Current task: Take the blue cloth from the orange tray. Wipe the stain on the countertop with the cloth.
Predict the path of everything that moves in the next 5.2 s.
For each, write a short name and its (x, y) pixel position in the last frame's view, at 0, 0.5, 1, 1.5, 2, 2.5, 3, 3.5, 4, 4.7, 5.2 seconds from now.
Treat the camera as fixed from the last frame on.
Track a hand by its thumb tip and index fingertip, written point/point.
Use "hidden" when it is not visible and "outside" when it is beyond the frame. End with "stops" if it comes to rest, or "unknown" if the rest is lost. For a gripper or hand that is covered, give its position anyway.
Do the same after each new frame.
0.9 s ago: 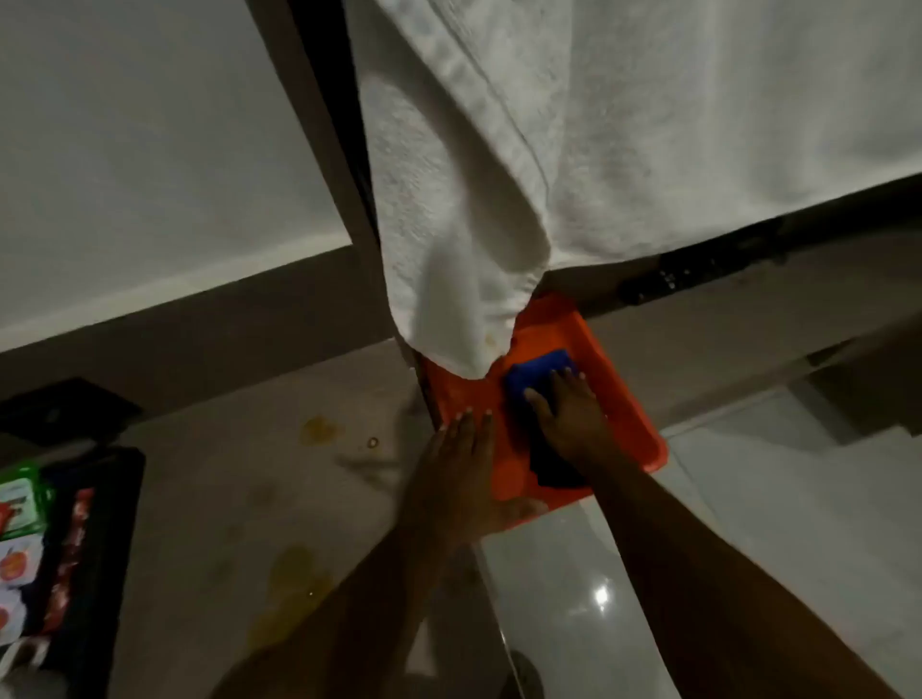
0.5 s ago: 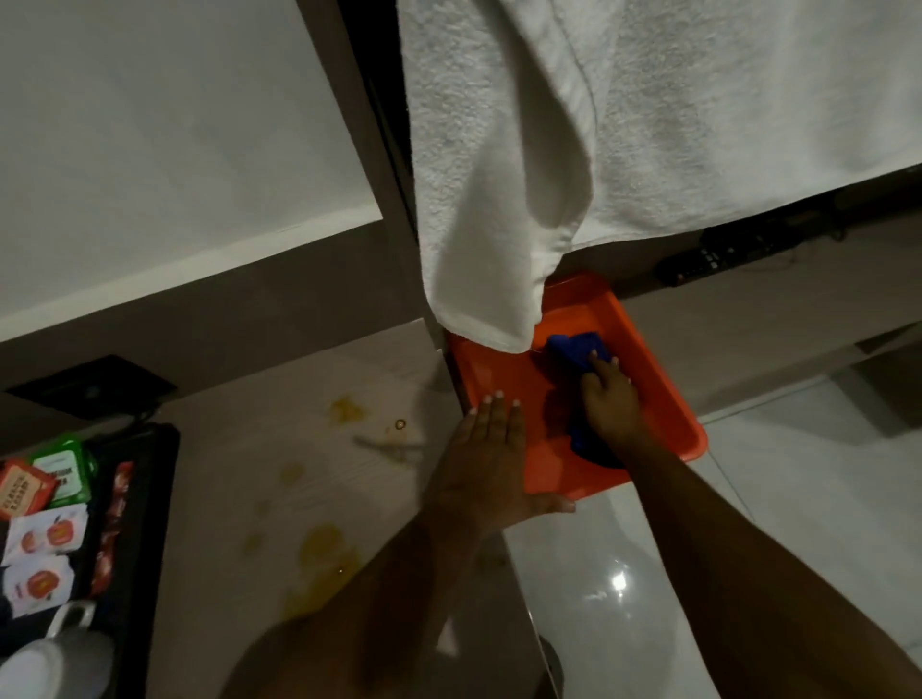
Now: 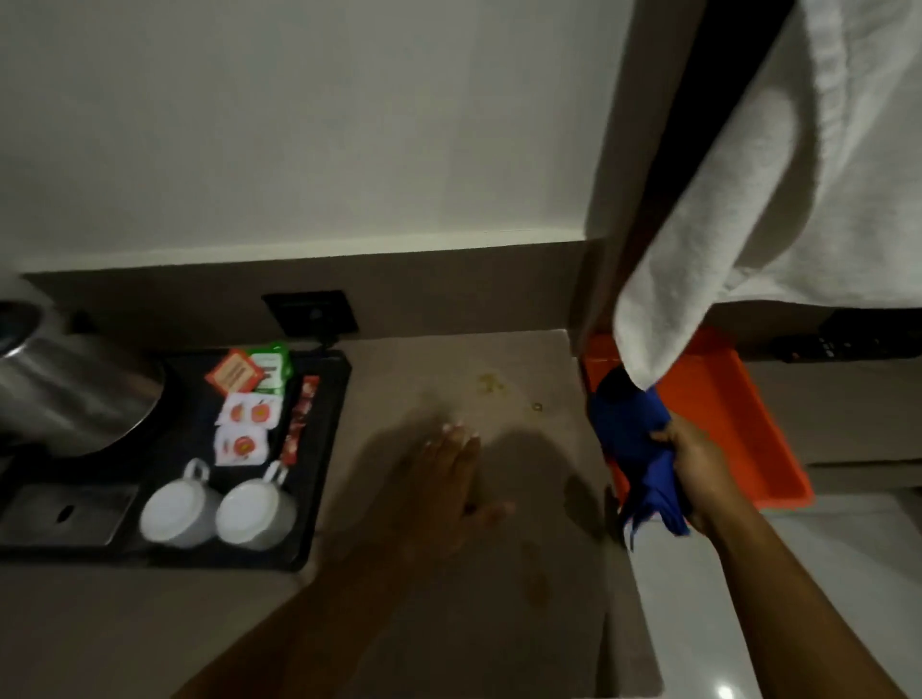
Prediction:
blue cloth: (638, 450) (536, 490) (488, 523) (500, 553) (446, 583) (364, 601) (398, 587) (591, 610) (505, 588) (540, 557) (471, 532)
left hand: (509, 502)/(476, 427) (265, 657)/(237, 604) (269, 601)/(178, 579) (265, 593)/(171, 579) (260, 596)/(166, 578) (244, 596)/(152, 582) (243, 597)/(149, 583) (239, 600)/(150, 585) (239, 599)/(149, 584) (241, 592)/(157, 582) (241, 588)/(152, 581)
right hand: (651, 436)/(643, 438) (499, 513)/(508, 459) (460, 547)/(462, 495) (474, 587)/(476, 528) (418, 633)/(418, 568) (314, 631)/(337, 569) (359, 597)/(383, 539) (556, 606)/(585, 560) (474, 603)/(493, 546) (513, 577)/(528, 522) (446, 560)/(454, 507)

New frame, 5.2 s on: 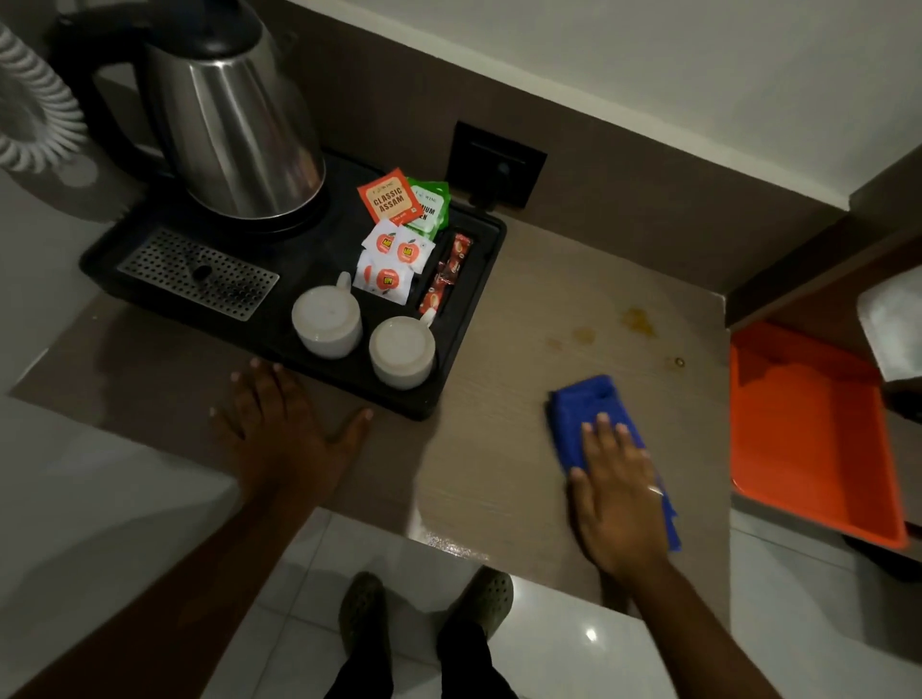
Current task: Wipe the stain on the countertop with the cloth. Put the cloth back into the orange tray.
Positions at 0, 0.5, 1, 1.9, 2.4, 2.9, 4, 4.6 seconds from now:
blue cloth: (608, 453) (628, 374) (588, 324) (563, 286) (544, 348) (644, 493) (567, 496) (706, 521)
left hand: (367, 414)/(276, 373) (367, 409)/(276, 369) (364, 409)/(273, 373) (367, 410)/(272, 371) (363, 413)/(274, 376) (363, 416)/(274, 372) (362, 418)/(277, 371) (538, 542)/(509, 435)
right hand: (578, 468)/(590, 423) (595, 378)/(609, 347) (556, 320)/(579, 294) (537, 301)/(540, 272) (516, 354)/(534, 321) (596, 474)/(639, 462) (525, 511)/(553, 464) (741, 523)/(729, 504)

